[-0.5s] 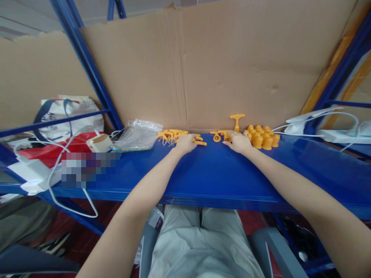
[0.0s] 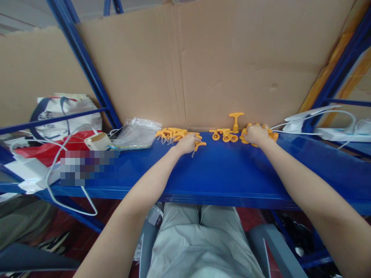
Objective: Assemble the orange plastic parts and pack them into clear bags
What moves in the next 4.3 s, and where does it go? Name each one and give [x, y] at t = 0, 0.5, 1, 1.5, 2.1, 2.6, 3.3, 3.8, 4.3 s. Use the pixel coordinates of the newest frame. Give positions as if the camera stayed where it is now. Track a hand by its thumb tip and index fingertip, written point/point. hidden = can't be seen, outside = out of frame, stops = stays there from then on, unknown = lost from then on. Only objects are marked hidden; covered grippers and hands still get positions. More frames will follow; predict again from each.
orange bell-shaped plastic sleeve: [245, 137] [240, 140] [222, 138] [222, 138] [219, 139] [219, 140] [215, 138] stops
right hand: [243, 133]/[244, 132] [234, 142]/[235, 138] [222, 142]/[217, 138] [222, 141]/[218, 138] [218, 141]/[213, 138] [218, 143]/[212, 136] [217, 137]/[217, 135] [217, 130]/[220, 142] [218, 132]/[221, 141]

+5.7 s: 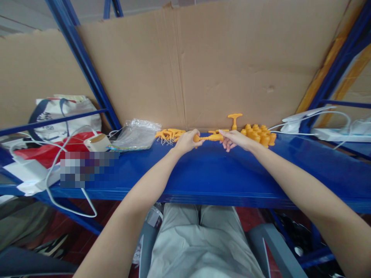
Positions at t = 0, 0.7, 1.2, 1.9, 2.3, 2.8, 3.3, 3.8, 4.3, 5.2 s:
orange T-handle with metal spiral: [198, 138] [198, 139] [198, 138] [199, 135] [219, 124] [219, 130] stops
orange bell-shaped plastic sleeve: [216, 137] [215, 138] [215, 138] [216, 133] [230, 127] [221, 136] stops
orange T-handle with metal spiral: hidden hidden hidden hidden [196, 138] [196, 138] [196, 141] [194, 128] [195, 133] [198, 135]
orange bell-shaped plastic sleeve: hidden hidden hidden hidden hidden [243, 134] [243, 134] [243, 135] [242, 136] [225, 133]
left hand: [202, 141]/[198, 137] [201, 141]/[198, 137] [202, 140]/[199, 137] [201, 137]/[199, 130] [195, 140]/[196, 132] [194, 144]/[195, 144] [193, 143]/[193, 145] [191, 138]/[197, 135] [197, 134]/[197, 134] [197, 137]/[197, 136]
right hand: [216, 129]/[219, 142] [215, 137]/[220, 140] [216, 130]/[219, 143] [218, 131]/[219, 132] [225, 129]/[226, 124] [220, 139]/[216, 133] [221, 138]/[217, 132] [243, 134]/[242, 133] [239, 135]/[242, 133] [226, 136]/[223, 132]

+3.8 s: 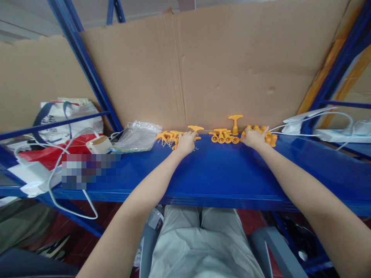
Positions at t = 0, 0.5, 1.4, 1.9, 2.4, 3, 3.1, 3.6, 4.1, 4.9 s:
orange T-handle with metal spiral: [195, 130] [195, 135] [199, 137] [198, 138] [198, 139] [199, 139] [199, 140] stops
orange bell-shaped plastic sleeve: [243, 136] [242, 137] [226, 134] [222, 137] [222, 139] [216, 139] stops
left hand: [192, 140]/[198, 137] [197, 136]/[197, 136] [197, 138]/[198, 137] [196, 140]/[197, 140] [196, 141]/[197, 140] [199, 140]/[197, 139] [200, 142]/[199, 139] stops
right hand: [243, 135]/[242, 134] [240, 136]/[242, 135] [227, 137]/[223, 133] [223, 140]/[220, 137] [224, 141]/[219, 138] [217, 142]/[213, 139] [217, 143]/[213, 140] [216, 142]/[213, 138] [216, 139]/[215, 136] [217, 137]/[217, 141]

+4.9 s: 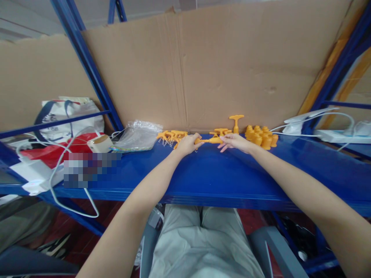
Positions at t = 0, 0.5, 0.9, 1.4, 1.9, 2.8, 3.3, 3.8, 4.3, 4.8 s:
right hand: [217, 137]/[218, 141] [217, 142]/[217, 138] [217, 139]/[219, 143] [216, 138]/[218, 143] [217, 139]/[215, 137] [216, 130]/[218, 144] [217, 129]/[217, 145] [215, 137]/[212, 139] stops

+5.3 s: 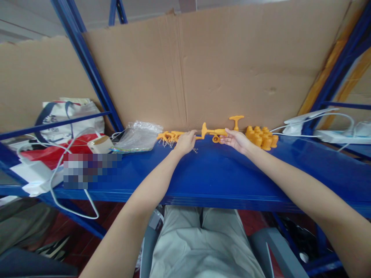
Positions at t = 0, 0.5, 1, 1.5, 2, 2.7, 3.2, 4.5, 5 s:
orange T-handle with metal spiral: [205, 131] [222, 121] [210, 124] [209, 133] stops
orange bell-shaped plastic sleeve: [221, 132] [236, 127] [219, 126] [211, 137] [209, 139] stops
left hand: [194, 137]/[197, 134] [191, 146]/[195, 145] [193, 148]/[194, 148] [192, 147]/[194, 148] [192, 147]/[194, 148] [192, 147]/[193, 147] [192, 147]/[194, 147] [191, 148]/[192, 148] [190, 150]/[191, 150]
right hand: [223, 129]/[222, 133] [228, 127]/[233, 124] [212, 129]/[216, 125] [209, 140]/[210, 135] [208, 141]/[209, 135] [210, 140]/[207, 141] [211, 140]/[208, 141] [211, 141]/[207, 141] [223, 127]/[219, 125]

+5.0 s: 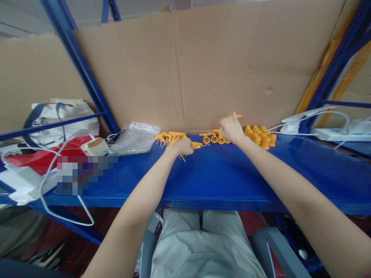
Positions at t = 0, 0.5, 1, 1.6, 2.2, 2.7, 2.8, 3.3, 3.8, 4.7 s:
orange bell-shaped plastic sleeve: hidden hidden [253, 136] [251, 142] [230, 141] [222, 141] [220, 141] [215, 144] stops
left hand: [188, 151]/[189, 151] [191, 145]/[191, 144] [194, 142]/[190, 141] [196, 142]/[192, 140] [197, 144]/[194, 139] [197, 145]/[195, 140] [197, 145]/[195, 141] [198, 146]/[197, 143] [200, 145]/[198, 143] [199, 144]/[197, 140]
right hand: [221, 126]/[217, 125] [255, 128]/[256, 129] [246, 141]/[250, 138] [246, 143]/[254, 141] [229, 146]/[227, 142] [220, 144]/[214, 141] [219, 144]/[213, 141] [212, 147]/[205, 141] [215, 147]/[210, 131] [215, 133]/[219, 147]

